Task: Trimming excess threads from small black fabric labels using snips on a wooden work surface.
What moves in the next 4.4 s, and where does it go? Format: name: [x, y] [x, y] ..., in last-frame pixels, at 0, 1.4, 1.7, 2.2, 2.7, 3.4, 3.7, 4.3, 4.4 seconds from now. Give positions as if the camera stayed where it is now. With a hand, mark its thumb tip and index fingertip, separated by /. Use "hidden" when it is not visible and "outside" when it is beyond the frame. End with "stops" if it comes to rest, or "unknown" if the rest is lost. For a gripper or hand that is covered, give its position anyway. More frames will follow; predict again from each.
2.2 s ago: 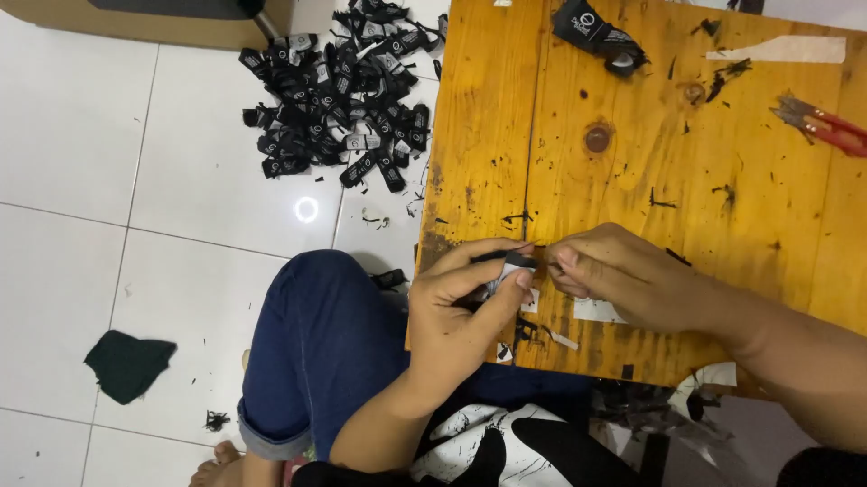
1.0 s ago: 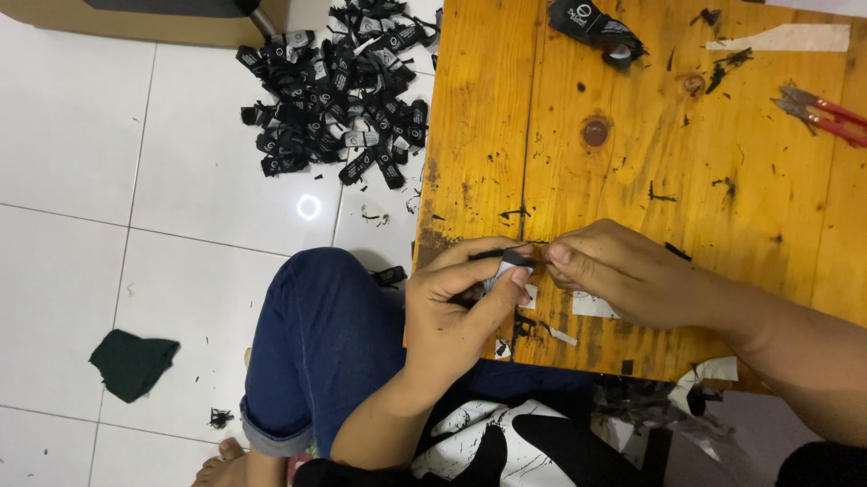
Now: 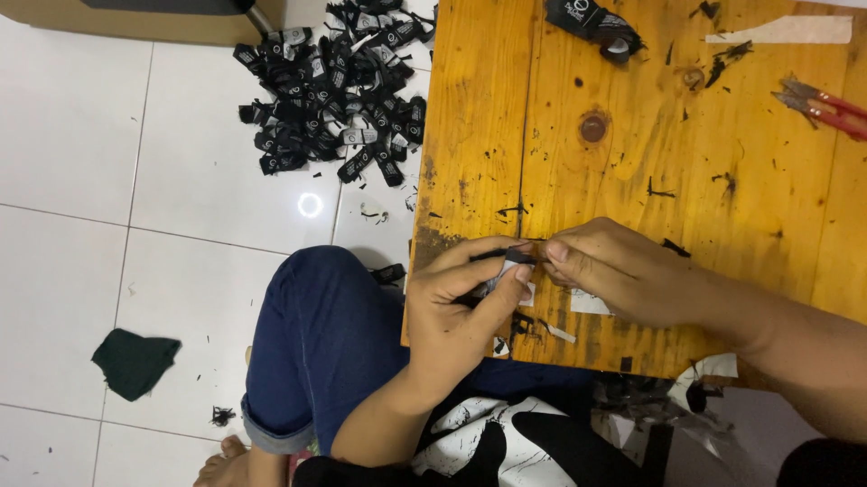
black thread snips: [550, 261] [553, 261] [553, 262] [555, 259] [553, 263] [552, 266] [552, 265] [558, 255] [577, 241]
left hand: [527, 271]/[532, 275] [532, 272]/[539, 274] [536, 270]/[542, 272] [529, 266]/[541, 272] [535, 270]/[544, 278] [542, 276]/[548, 282] [541, 272]/[547, 274] [537, 269]/[545, 274] [534, 267]/[544, 264]
right hand: [556, 235]/[587, 297] [556, 234]/[595, 297] [552, 234]/[595, 297] [553, 230]/[593, 291] [552, 235]/[597, 300] [548, 252]/[577, 300] [552, 238]/[594, 301] [561, 232]/[584, 293] [589, 218]/[581, 276]

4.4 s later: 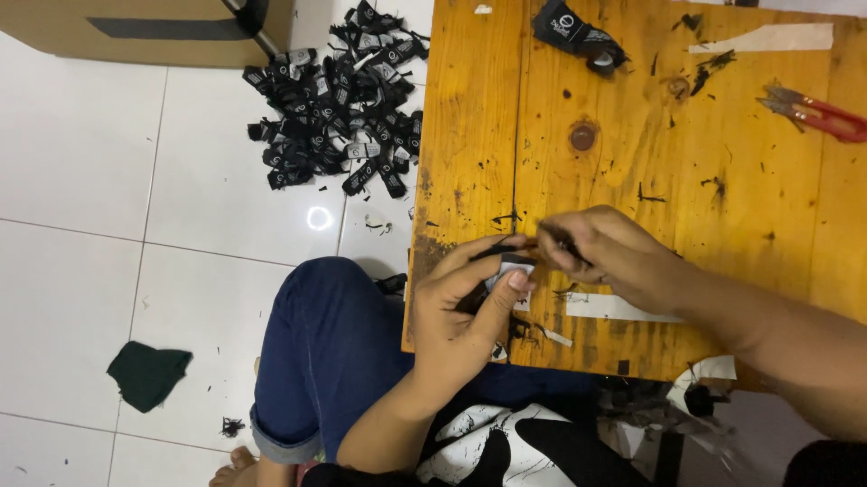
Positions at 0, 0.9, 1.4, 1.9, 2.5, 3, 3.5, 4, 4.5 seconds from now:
black and white fabric label: [509, 271] [507, 266] [506, 265] [505, 271] [512, 279] [523, 281] [526, 286] [513, 278] [500, 276]
black thread snips: [566, 245] [592, 242] [601, 245] [606, 253] [582, 239] [583, 233] [583, 238] [652, 160] [545, 262]
left hand: [522, 270]/[532, 267] [511, 282]/[472, 204] [505, 277]/[480, 264] [513, 277]/[508, 261] [517, 284]/[529, 277] [520, 283]/[531, 280] [529, 279]/[537, 278] [530, 283]/[530, 266] [513, 275]/[520, 267]
right hand: [576, 223]/[573, 279] [525, 262]/[530, 240] [529, 253]/[533, 251] [531, 255]/[533, 251] [526, 282]/[526, 268] [527, 256]/[522, 253] [538, 241]/[535, 262] [622, 159]/[621, 215] [544, 252]/[568, 299]

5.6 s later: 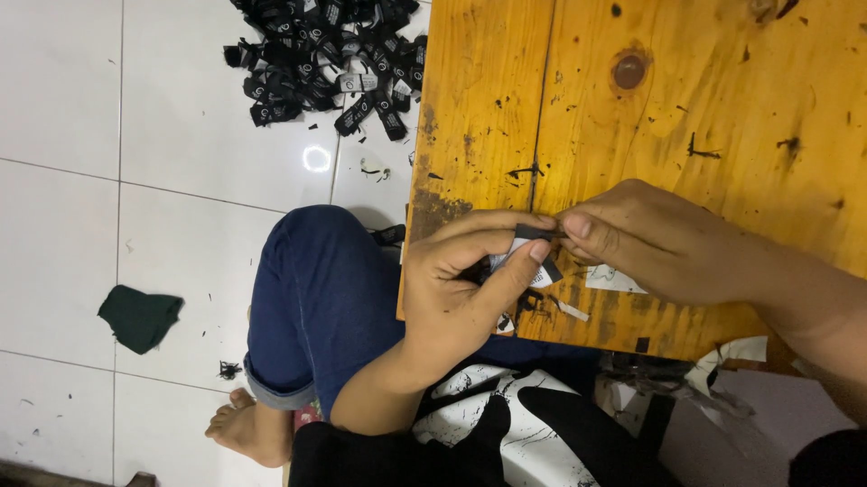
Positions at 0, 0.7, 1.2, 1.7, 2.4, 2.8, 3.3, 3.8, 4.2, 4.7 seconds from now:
black and white fabric label: [528, 254] [531, 255] [532, 254] [539, 255] [540, 257] [542, 256] [545, 260] [546, 259] [539, 255] [523, 247]
black thread snips: [566, 237] [569, 238] [569, 233] [567, 237] [566, 241] [569, 241] [569, 247] [568, 246] [591, 205] [631, 269]
left hand: [547, 249]/[551, 247] [549, 251]/[553, 244] [550, 249]/[554, 241] [560, 256]/[561, 246] [561, 257]/[564, 249] [559, 257]/[563, 244] [564, 262]/[566, 253] [566, 258]/[567, 254] [557, 258]/[561, 241] [501, 234]/[525, 186]
right hand: [570, 231]/[598, 276] [571, 230]/[599, 277] [574, 224]/[596, 277] [567, 231]/[582, 282] [567, 234]/[602, 280] [572, 225]/[591, 282] [570, 232]/[596, 286] [567, 233]/[600, 283] [604, 185]/[612, 249] [555, 278]/[537, 277]

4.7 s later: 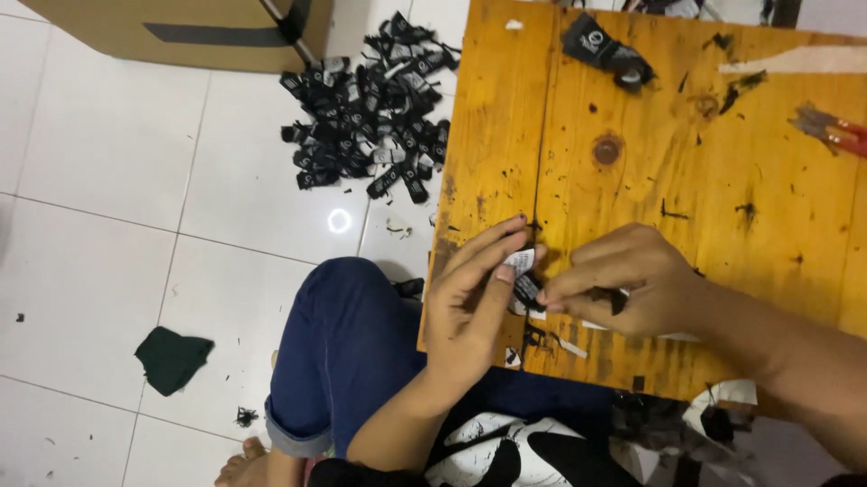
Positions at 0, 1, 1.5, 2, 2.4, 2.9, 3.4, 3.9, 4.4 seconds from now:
black and white fabric label: [523, 277] [534, 277] [533, 283] [540, 290] [543, 298] [539, 296] [541, 297] [517, 285] [520, 286]
black thread snips: [610, 296] [619, 251] [615, 256] [610, 247] [642, 215] [621, 238] [668, 197] [563, 266] [556, 271]
left hand: [505, 266]/[522, 230] [535, 284]/[538, 265] [549, 289]/[547, 278] [546, 290]/[548, 279] [549, 295]/[557, 288] [545, 293]/[549, 288] [544, 295]/[555, 286] [532, 283]/[531, 277] [535, 280]/[537, 277]
right hand: [550, 305]/[535, 302] [553, 275]/[556, 265] [553, 275]/[547, 265] [561, 261]/[561, 274] [598, 239]/[592, 248] [573, 274]/[557, 248] [610, 203]/[605, 222] [569, 262]/[569, 304] [562, 268]/[589, 305]

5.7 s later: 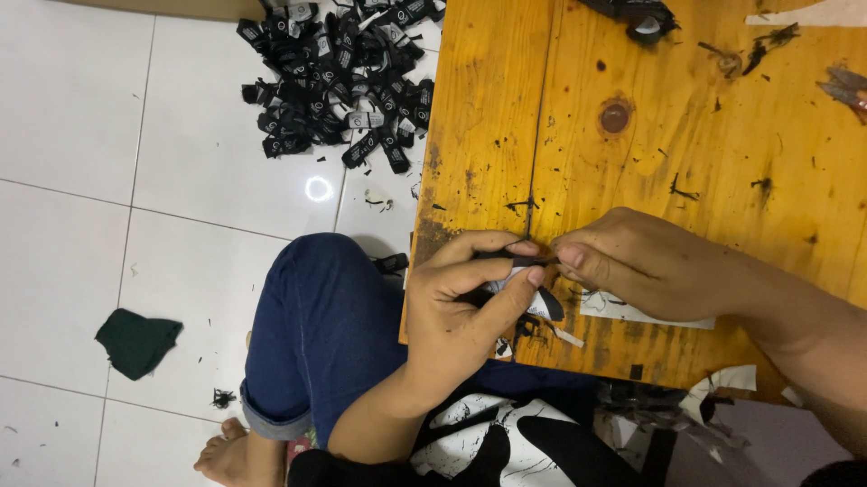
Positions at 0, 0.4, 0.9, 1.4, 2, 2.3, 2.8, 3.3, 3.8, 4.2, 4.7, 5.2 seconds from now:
black thread snips: [555, 261] [558, 263] [554, 266] [552, 266] [557, 268] [557, 271] [557, 272] [626, 262] [633, 237] [625, 236] [623, 256] [609, 235]
left hand: [541, 275]/[537, 271] [543, 277]/[542, 271] [544, 278]/[546, 269] [543, 280]/[544, 276] [549, 283]/[547, 276] [553, 287]/[553, 277] [555, 288]/[554, 282] [529, 268]/[549, 248] [517, 272]/[490, 193] [508, 260]/[494, 207] [557, 301]/[550, 261] [536, 290]/[533, 278]
right hand: [563, 260]/[597, 292] [567, 258]/[593, 298] [563, 263]/[583, 300] [560, 267]/[585, 298] [568, 261]/[586, 302] [563, 270]/[576, 305] [561, 270]/[578, 304] [550, 285]/[547, 272] [554, 279]/[561, 255] [547, 254]/[548, 243] [554, 280]/[556, 268] [543, 267]/[541, 253]

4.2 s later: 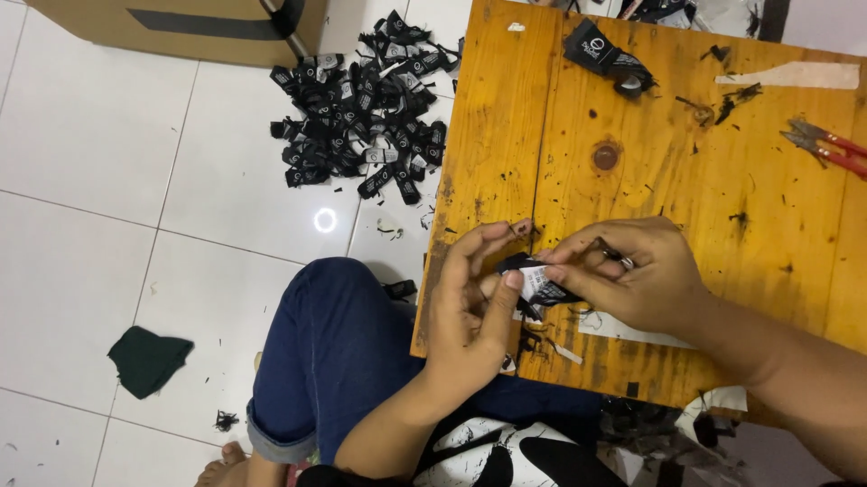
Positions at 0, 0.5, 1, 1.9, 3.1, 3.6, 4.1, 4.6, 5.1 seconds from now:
black and white fabric label: [535, 281] [535, 289] [530, 287] [530, 295] [529, 295] [509, 287] stops
black thread snips: [616, 256] [616, 275] [603, 257] [637, 234] [608, 265] [579, 257] [549, 278] stops
left hand: [515, 275]/[502, 228] [558, 309]/[551, 275] [539, 302]/[536, 291] [541, 292]/[554, 288] [542, 288]/[548, 295] [535, 284]/[531, 267] [531, 280]/[533, 283] [534, 281]/[534, 281] [534, 281]/[537, 288]
right hand: [549, 271]/[549, 261] [556, 296]/[557, 285] [545, 284]/[544, 272] [588, 247]/[588, 261] [554, 276]/[547, 274] [578, 244]/[571, 298] [557, 276]/[576, 321] stops

